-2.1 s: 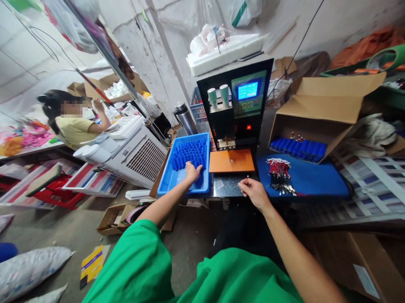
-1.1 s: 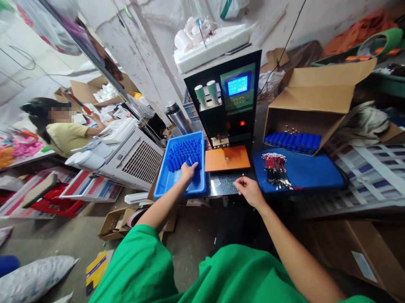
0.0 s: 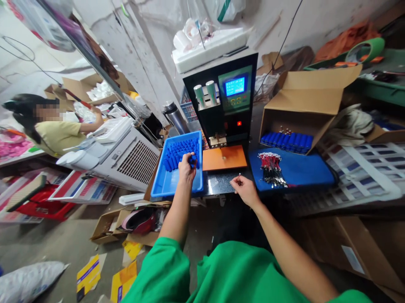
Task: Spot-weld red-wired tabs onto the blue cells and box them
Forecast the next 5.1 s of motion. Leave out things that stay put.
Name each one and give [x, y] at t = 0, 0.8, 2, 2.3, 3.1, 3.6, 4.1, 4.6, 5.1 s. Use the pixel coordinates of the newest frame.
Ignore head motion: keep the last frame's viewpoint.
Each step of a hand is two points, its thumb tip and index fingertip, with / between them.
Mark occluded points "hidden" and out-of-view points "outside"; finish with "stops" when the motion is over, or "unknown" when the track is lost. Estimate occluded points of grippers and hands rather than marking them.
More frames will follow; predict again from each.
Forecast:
bunch of blue battery cells: [192, 160] [204, 142] [207, 141] stops
blue battery cell: hidden hidden hidden hidden hidden hidden [202, 152] [205, 149] [219, 150]
red-wired tab: [237, 178] [237, 177] [238, 177] [238, 176] [238, 177] [240, 174] [238, 163] [236, 162] [234, 152]
left hand: [191, 152]/[190, 153] [211, 134]/[207, 138] [216, 139]/[211, 137] [215, 138]/[211, 138] [212, 137]/[212, 138] [201, 146]/[200, 144] [209, 153]/[205, 150] [210, 149]/[206, 150] [223, 153]/[223, 151]
right hand: [230, 180]/[233, 184] [231, 179]/[232, 181] [232, 179]/[233, 181] [233, 179]/[233, 181] [232, 179]/[233, 181] [236, 174]/[237, 177] [233, 162]/[235, 165] [231, 160]/[234, 163] [231, 150]/[233, 153]

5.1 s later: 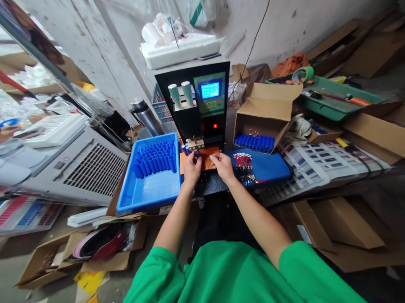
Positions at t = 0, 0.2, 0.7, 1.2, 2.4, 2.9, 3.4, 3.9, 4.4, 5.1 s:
blue battery cell: [197, 155] [197, 154] [197, 155] [196, 155] [201, 155] [201, 155] [201, 155] [200, 154] [202, 160] [205, 155]
red-wired tab: [212, 156] [205, 151] [202, 149] [201, 150] [205, 151] [206, 152] [200, 161] [202, 159] [207, 156] [212, 154]
left hand: [201, 157]/[201, 155] [201, 156]/[202, 153] [200, 156]/[200, 152] [200, 156]/[200, 153] [197, 158]/[197, 153] [200, 170]/[201, 170] [199, 165]/[199, 166] [197, 164]/[202, 159] [202, 162]/[202, 154] [204, 157]/[204, 154]
right hand: [209, 154]/[211, 157] [206, 150]/[206, 153] [200, 148]/[201, 151] [199, 148]/[200, 151] [202, 152]/[207, 157] [203, 151]/[209, 158] [200, 160]/[202, 164] [203, 157]/[206, 160] [207, 152]/[209, 156] [213, 147]/[215, 151]

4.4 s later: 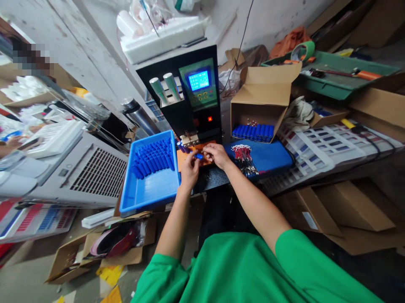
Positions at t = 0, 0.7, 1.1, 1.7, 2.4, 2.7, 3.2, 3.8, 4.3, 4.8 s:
red-wired tab: [203, 152] [207, 149] [206, 149] [202, 147] [198, 147] [202, 147] [198, 147] stops
right hand: [202, 148]/[205, 151] [208, 143]/[210, 146] [210, 142]/[212, 145] [202, 142]/[205, 146] [198, 144]/[201, 147] [203, 141]/[206, 146] [197, 145]/[200, 148] [196, 145]/[197, 149] stops

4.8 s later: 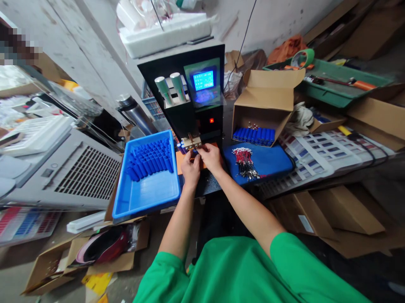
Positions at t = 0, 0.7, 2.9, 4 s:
blue battery cell: [195, 153] [195, 154] [247, 129] [249, 127]
red-wired tab: [199, 148] [198, 149] [250, 124] [252, 122]
left hand: [199, 153]/[197, 149] [199, 154]/[198, 150] [251, 123]/[248, 128] [248, 128]/[249, 123]
right hand: [198, 147]/[198, 151] [197, 147]/[198, 151] [267, 151]/[262, 152] [266, 152]/[262, 152]

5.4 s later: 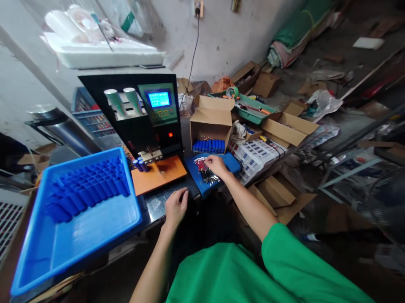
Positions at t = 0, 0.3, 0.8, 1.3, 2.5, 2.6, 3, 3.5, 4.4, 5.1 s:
blue battery cell: hidden hidden hidden hidden hidden hidden [133, 173] [134, 172] [157, 172] [157, 172]
red-wired tab: hidden [197, 162] [207, 154] [212, 143] [174, 188] [175, 187] [184, 184] [188, 184] [162, 166] [162, 165]
left hand: [186, 192]/[187, 189] [185, 193]/[187, 190] [185, 193]/[187, 190] [184, 192]/[185, 189] [174, 192]/[176, 196] [174, 192]/[175, 196] [139, 178]/[130, 166] [139, 177]/[140, 170] [161, 173]/[159, 167] [161, 173]/[158, 167]
right hand: [207, 161]/[205, 163] [198, 163]/[200, 164] [206, 152]/[206, 154] [211, 136]/[212, 140] [172, 191]/[175, 191] [171, 190]/[176, 190] [180, 185]/[183, 187] [184, 185]/[187, 187] [161, 164]/[161, 167] [161, 165]/[161, 168]

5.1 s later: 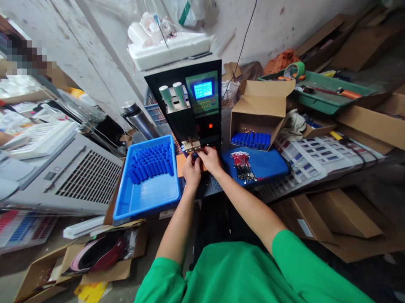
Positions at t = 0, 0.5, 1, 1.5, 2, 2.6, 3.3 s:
red-wired tab: [199, 151] [199, 151] [200, 154] [203, 154] [202, 155] [201, 162] [202, 160]
left hand: [198, 158]/[196, 152] [198, 158]/[197, 154] [198, 157]/[198, 154] [192, 163]/[193, 161] [201, 169]/[201, 169] [195, 162]/[193, 157] [199, 160]/[195, 158]
right hand: [198, 151]/[198, 153] [198, 151]/[199, 154] [199, 156]/[203, 160] [200, 154]/[205, 160] [201, 156]/[206, 160] [201, 161]/[203, 162] [203, 157]/[206, 160]

